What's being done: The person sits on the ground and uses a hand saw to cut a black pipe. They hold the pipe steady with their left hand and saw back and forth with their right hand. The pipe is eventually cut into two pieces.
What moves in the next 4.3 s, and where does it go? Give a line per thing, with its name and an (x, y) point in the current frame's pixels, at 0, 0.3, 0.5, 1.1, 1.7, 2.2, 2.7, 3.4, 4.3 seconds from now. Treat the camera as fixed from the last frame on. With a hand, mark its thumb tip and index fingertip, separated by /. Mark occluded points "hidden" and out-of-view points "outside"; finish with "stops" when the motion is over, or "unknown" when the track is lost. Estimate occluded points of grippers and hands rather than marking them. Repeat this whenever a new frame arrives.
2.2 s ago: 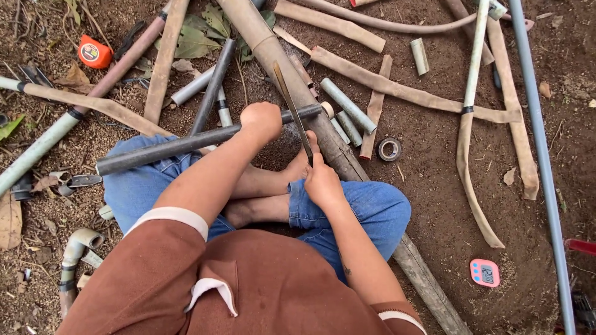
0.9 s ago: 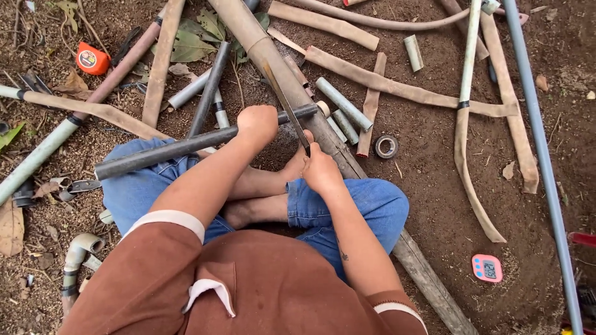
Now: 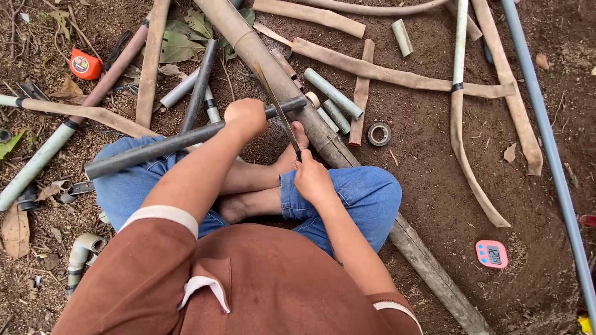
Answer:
long black pipe: (196, 137) (198, 137) (206, 130) (216, 118) (221, 116) (222, 119) (225, 119) (215, 120) (209, 124)
hand saw: (280, 114) (281, 115) (286, 112) (296, 115) (303, 113) (302, 110) (302, 112) (295, 113) (285, 92)
left hand: (253, 119)/(254, 124) (256, 116)/(256, 122) (262, 113)/(259, 119) (267, 105)/(266, 110) (273, 115)/(261, 107) (271, 116)/(257, 110) (268, 111)/(266, 112) (261, 108)/(259, 111) (258, 109)/(258, 114)
right hand: (301, 164)/(303, 156) (306, 160)/(308, 157) (307, 158)/(311, 154) (313, 164)/(319, 164) (317, 164)/(324, 164) (317, 162)/(324, 162) (316, 163)/(322, 163) (312, 165)/(320, 167) (307, 138)/(313, 129)

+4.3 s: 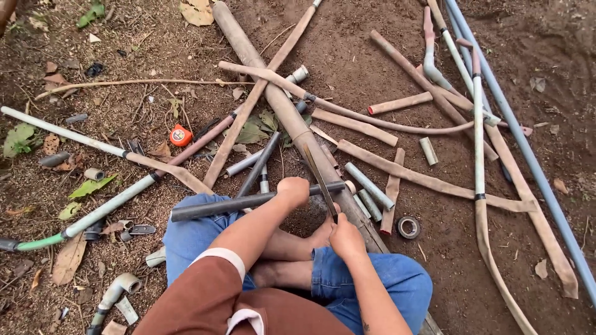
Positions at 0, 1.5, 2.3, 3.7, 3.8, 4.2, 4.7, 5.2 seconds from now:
long black pipe: (258, 200) (260, 198) (260, 201) (248, 210) (249, 209) (249, 213) (251, 212) (245, 207)
hand saw: (322, 184) (328, 194) (320, 179) (320, 201) (319, 196) (319, 196) (340, 192) (350, 186)
left hand: (300, 194)/(298, 198) (302, 194)/(300, 198) (301, 195)/(300, 199) (297, 200)/(293, 207) (297, 202)/(294, 207) (295, 201)/(294, 207) (306, 208)/(297, 202) (295, 208)/(292, 196)
right hand: (337, 224)/(343, 218) (338, 237)/(344, 239) (332, 218)/(337, 215) (335, 247)/(339, 243) (333, 242)/(338, 240) (331, 240)/(336, 226) (337, 243)/(338, 243) (337, 240)/(340, 238)

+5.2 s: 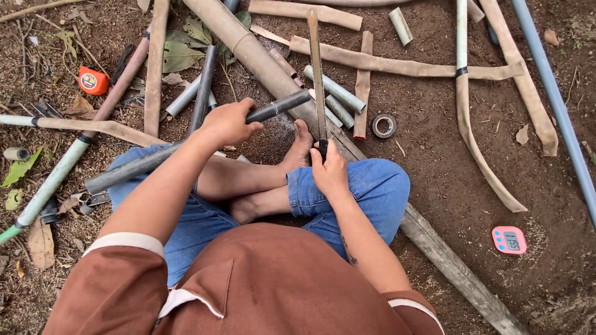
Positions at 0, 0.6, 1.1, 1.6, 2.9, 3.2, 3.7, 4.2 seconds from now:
long black pipe: (199, 140) (209, 145) (208, 151) (212, 146) stops
hand saw: (319, 84) (336, 78) (322, 85) (291, 105) (288, 113) (287, 110) (288, 112) (294, 122)
left hand: (258, 128)/(252, 114) (267, 128)/(260, 126) (270, 134)/(261, 123) (276, 123)/(268, 125) (266, 133)/(269, 129) (262, 128)/(268, 129) stops
right hand: (313, 151)/(317, 147) (319, 148)/(321, 144) (313, 152)/(317, 147) (307, 159)/(312, 151) (308, 163)/(313, 165) (311, 154)/(316, 157) (308, 154)/(313, 155) (315, 167)/(320, 168)

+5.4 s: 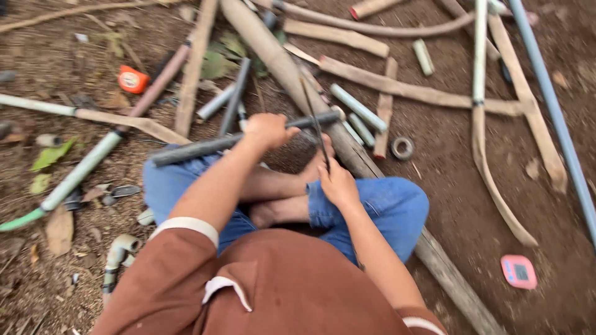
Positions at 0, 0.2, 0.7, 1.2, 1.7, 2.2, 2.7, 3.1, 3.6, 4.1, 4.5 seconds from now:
long black pipe: (245, 139) (250, 132) (251, 120) (253, 119) (261, 117) (253, 123) (249, 124) (245, 122) (246, 122) (247, 124) (251, 121)
hand saw: (316, 123) (318, 124) (317, 107) (316, 109) (329, 124) (324, 127) (328, 132) (320, 119) (316, 109) (311, 103) (319, 116)
left hand: (295, 131)/(279, 130) (297, 127)/(282, 127) (286, 125)/(286, 125) (289, 120)/(286, 124) (296, 117)/(294, 121) (293, 121)/(292, 123) (291, 122)/(290, 125) (287, 122)/(288, 123) (290, 119)/(287, 119) (291, 123)/(288, 125) (290, 124)/(290, 125)
right hand: (320, 168)/(328, 161) (320, 167)/(330, 158) (330, 157)/(327, 147) (329, 155)/(330, 152) (337, 168)/(338, 169) (336, 175)/(342, 171) (343, 175)/(345, 175) (331, 164)/(336, 165) (327, 151)/(330, 155) (322, 143)/(324, 140) (326, 161)/(329, 160)

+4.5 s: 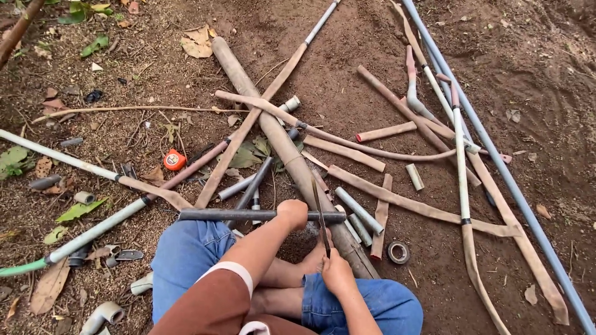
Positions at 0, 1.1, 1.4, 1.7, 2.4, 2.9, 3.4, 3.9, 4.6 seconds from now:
right hand: (325, 260)/(329, 260) (326, 262)/(331, 259) (326, 259)/(331, 257) (330, 268)/(335, 269) (328, 269)/(334, 269) (326, 266)/(330, 265) (328, 267)/(332, 262) (327, 258)/(327, 258) (324, 260)/(333, 234)

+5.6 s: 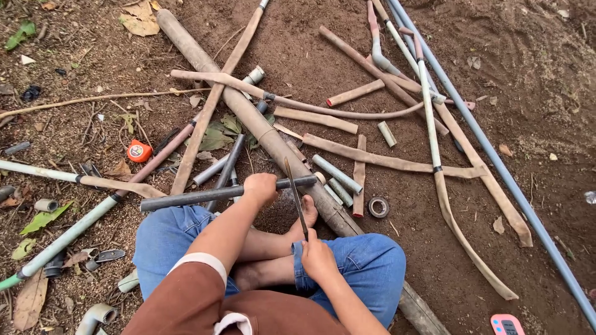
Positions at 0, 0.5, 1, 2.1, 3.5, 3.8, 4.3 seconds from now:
long black pipe: (228, 193) (225, 203) (227, 205) (221, 206) (214, 206) (213, 208) (199, 207)
hand saw: (297, 199) (294, 202) (291, 190) (292, 203) (287, 198) (283, 211) hidden
left hand: (273, 191)/(270, 192) (266, 200)/(264, 202) (268, 202)/(265, 206) (266, 200)/(264, 203) (260, 199)/(257, 200) (255, 204)/(254, 208) (246, 202)/(244, 203)
right hand: (304, 241)/(309, 234) (304, 239)/(306, 235) (296, 226)/(300, 229) (298, 242)/(303, 237) (292, 239)/(297, 242) (299, 238)/(293, 248) (315, 249)/(313, 252)

